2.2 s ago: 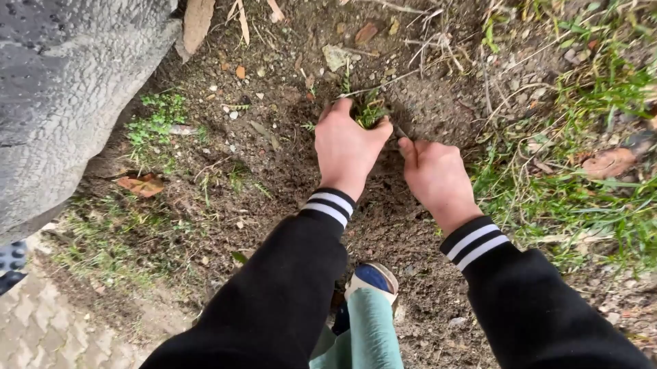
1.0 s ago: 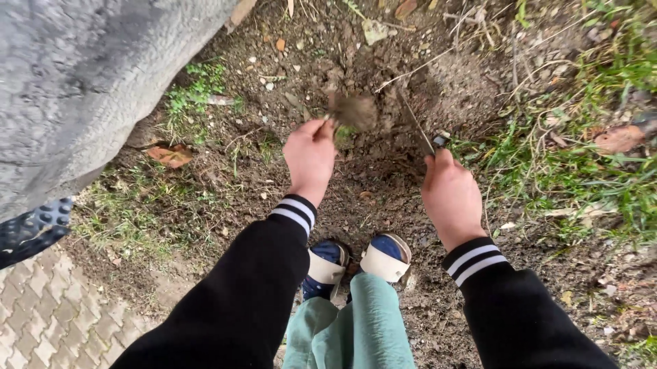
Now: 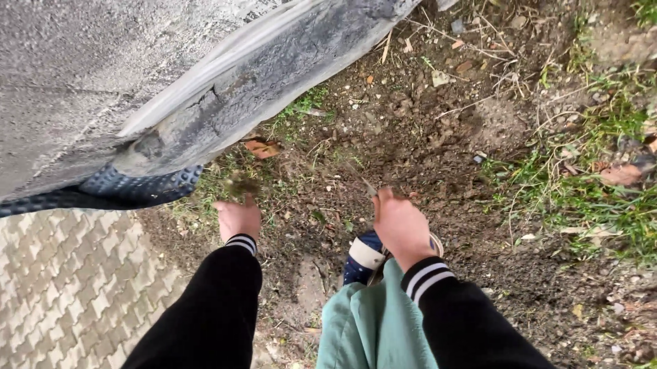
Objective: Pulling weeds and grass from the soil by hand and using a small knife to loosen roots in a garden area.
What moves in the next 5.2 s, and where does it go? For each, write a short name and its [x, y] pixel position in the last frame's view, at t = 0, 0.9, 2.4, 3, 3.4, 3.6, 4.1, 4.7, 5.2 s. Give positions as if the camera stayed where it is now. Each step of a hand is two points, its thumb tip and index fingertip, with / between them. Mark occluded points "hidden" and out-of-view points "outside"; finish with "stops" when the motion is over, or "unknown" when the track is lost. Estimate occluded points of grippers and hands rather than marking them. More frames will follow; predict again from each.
small knife: [372, 191] [367, 149] [515, 193] [520, 174] [509, 179] [502, 181] [487, 187] [497, 202] [499, 197]
small green weed tuft: [493, 169] [493, 169] [493, 169] [493, 169] [493, 169] [493, 169] [493, 169] [497, 152] [489, 134]
left hand: [251, 195]/[229, 207] [326, 159]/[323, 160] [450, 169]/[451, 159] [502, 155]/[513, 117] [500, 135]/[535, 115] [496, 134]/[548, 114] [486, 144]/[521, 116] [506, 163]/[489, 154] [499, 141]/[489, 147]
right hand: [372, 204]/[379, 207] [377, 165]/[376, 155] [546, 221]/[541, 218] [566, 190]/[558, 193] [560, 190]/[555, 192] [550, 186]/[545, 193] [507, 187]/[500, 200] [519, 207]/[515, 218] [517, 202]/[536, 211]

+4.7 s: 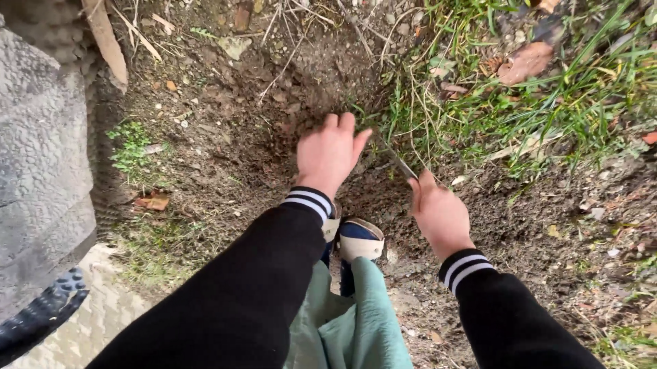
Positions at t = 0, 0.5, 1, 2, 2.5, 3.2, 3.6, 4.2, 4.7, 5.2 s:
small knife: [403, 167] [400, 163] [417, 169] [417, 169] [417, 169] [417, 169] [394, 154] [411, 170] [404, 167] [419, 179]
small green weed tuft: [359, 120] [311, 121] [268, 62] [274, 146] [235, 162] [52, 315] hidden hidden hidden hidden
bunch of dry twigs: [293, 12] [293, 12] [293, 12] [293, 12] [293, 12] [293, 12] [293, 12] [293, 12] [293, 12] outside
left hand: [370, 135]/[348, 130] [319, 132]/[315, 143] [262, 62]/[264, 77] [234, 156]/[244, 130] [216, 199]/[220, 176] [43, 314]/[25, 313] [135, 269]/[56, 250] [324, 196]/[297, 122] [272, 113]/[263, 92] outside
right hand: [410, 182]/[418, 190] [401, 181]/[435, 176] [354, 160]/[354, 165] [280, 139]/[293, 142] [208, 186]/[266, 198] [132, 281]/[139, 262] [370, 198]/[387, 202] [480, 205]/[479, 183] [458, 211]/[447, 204] [373, 124]/[366, 122]

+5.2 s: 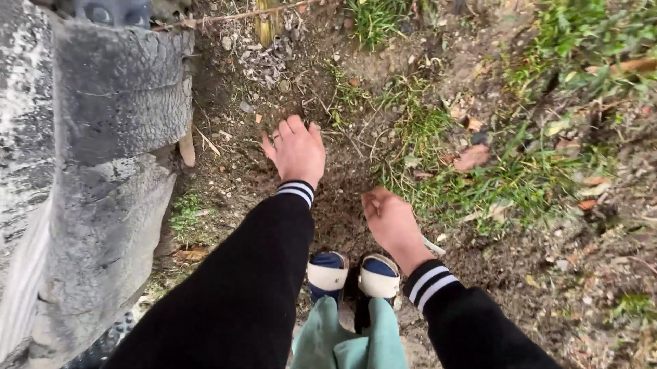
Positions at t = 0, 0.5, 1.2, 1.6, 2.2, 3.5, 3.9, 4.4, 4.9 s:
bunch of dry twigs: [293, 119] [313, 127] [312, 129] [328, 182] [290, 172] hidden hidden hidden hidden
thin dry stick: hidden hidden hidden hidden hidden [294, 167] [322, 153] [288, 200] [165, 266]
left hand: [313, 126]/[297, 123] [307, 121]/[307, 133] [310, 131]/[317, 144] [339, 195]/[341, 190] [300, 179]/[287, 172] [281, 190]/[274, 174] [313, 175]/[308, 167] [279, 209]/[289, 207] [173, 266]/[156, 283]
right hand: [365, 203]/[362, 199] [340, 169]/[338, 167] [309, 127]/[306, 143] [313, 155]/[307, 166] [306, 163]/[302, 152] [312, 157]/[327, 183] [326, 182]/[329, 185] [317, 156]/[304, 159] [283, 163]/[295, 147]

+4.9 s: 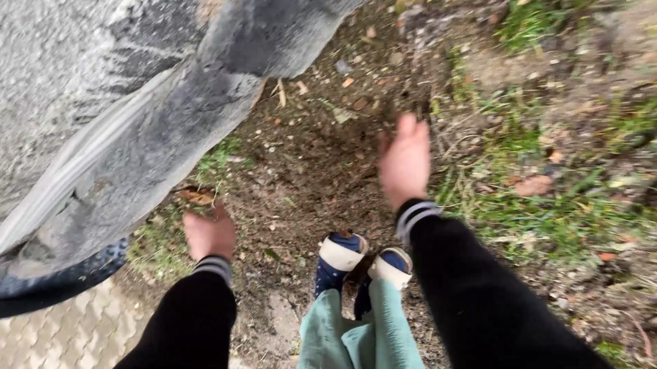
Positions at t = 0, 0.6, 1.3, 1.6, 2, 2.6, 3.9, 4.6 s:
left hand: [224, 204]/[197, 216] [283, 190]/[271, 178] [409, 143]/[407, 130] [435, 110]/[429, 108] [429, 117]/[425, 110] [425, 117]/[425, 108] [418, 121]/[459, 75] [305, 278]/[285, 255]
right hand: [382, 137]/[401, 125] [296, 175]/[308, 142] [442, 99]/[447, 124] [448, 105]/[439, 129] [457, 110]/[440, 131] [458, 111]/[497, 109] [455, 158]/[447, 153] [299, 243]/[303, 236]

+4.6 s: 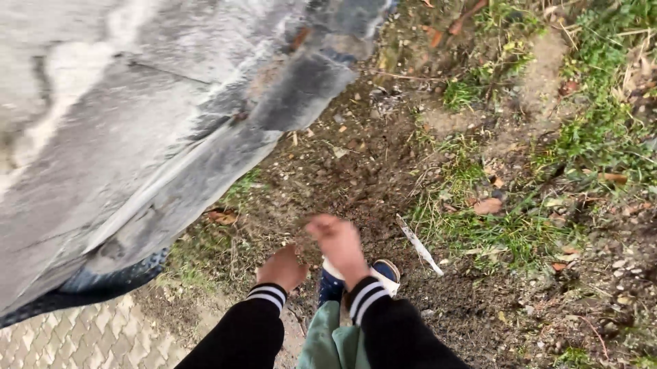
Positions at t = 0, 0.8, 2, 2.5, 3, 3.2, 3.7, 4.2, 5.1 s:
long brown root: hidden hidden [459, 77] [451, 98] [474, 101] [470, 104] [455, 115] [454, 113] [459, 119]
left hand: [307, 264]/[292, 250] [388, 258]/[375, 242] [452, 95]/[436, 101] [448, 113]/[445, 109] [457, 128]/[459, 129] [457, 127]/[449, 133] [446, 131]/[442, 132] [443, 128]/[439, 127] [450, 139]/[448, 134]
right hand: [301, 231]/[305, 227] [446, 255]/[437, 242] [473, 70]/[443, 74] [467, 77]/[454, 86] [477, 54]/[459, 65] [476, 59]/[466, 61] [475, 58]/[469, 65] [468, 58]/[454, 71] [472, 66]/[469, 73]

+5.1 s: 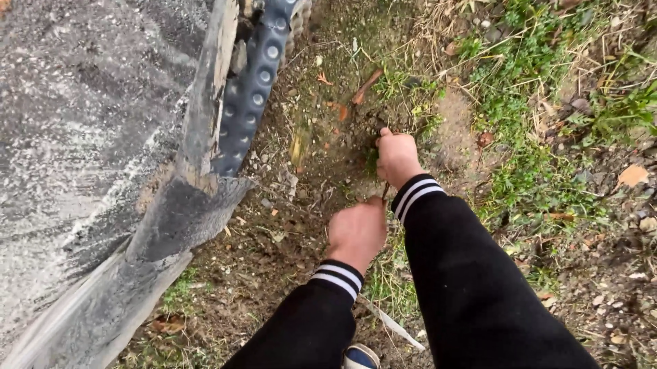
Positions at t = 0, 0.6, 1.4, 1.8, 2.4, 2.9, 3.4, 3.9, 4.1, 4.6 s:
long brown root: [386, 190] [428, 245] [378, 236] [186, 333] hidden hidden hidden hidden hidden hidden
left hand: [377, 221]/[374, 213] [416, 286]/[402, 284] [327, 306]/[316, 288] outside [249, 357]/[253, 339] [314, 300]/[313, 286] [385, 347]/[373, 326] outside/[368, 364] outside/[338, 349] [358, 269]/[355, 260]
right hand: [388, 130]/[388, 136] [450, 198]/[436, 217] [376, 243]/[366, 245] outside [333, 276]/[339, 270] [444, 266]/[444, 258] [496, 347]/[483, 332] [508, 340]/[490, 324] [469, 330]/[459, 316] [404, 244]/[399, 248]

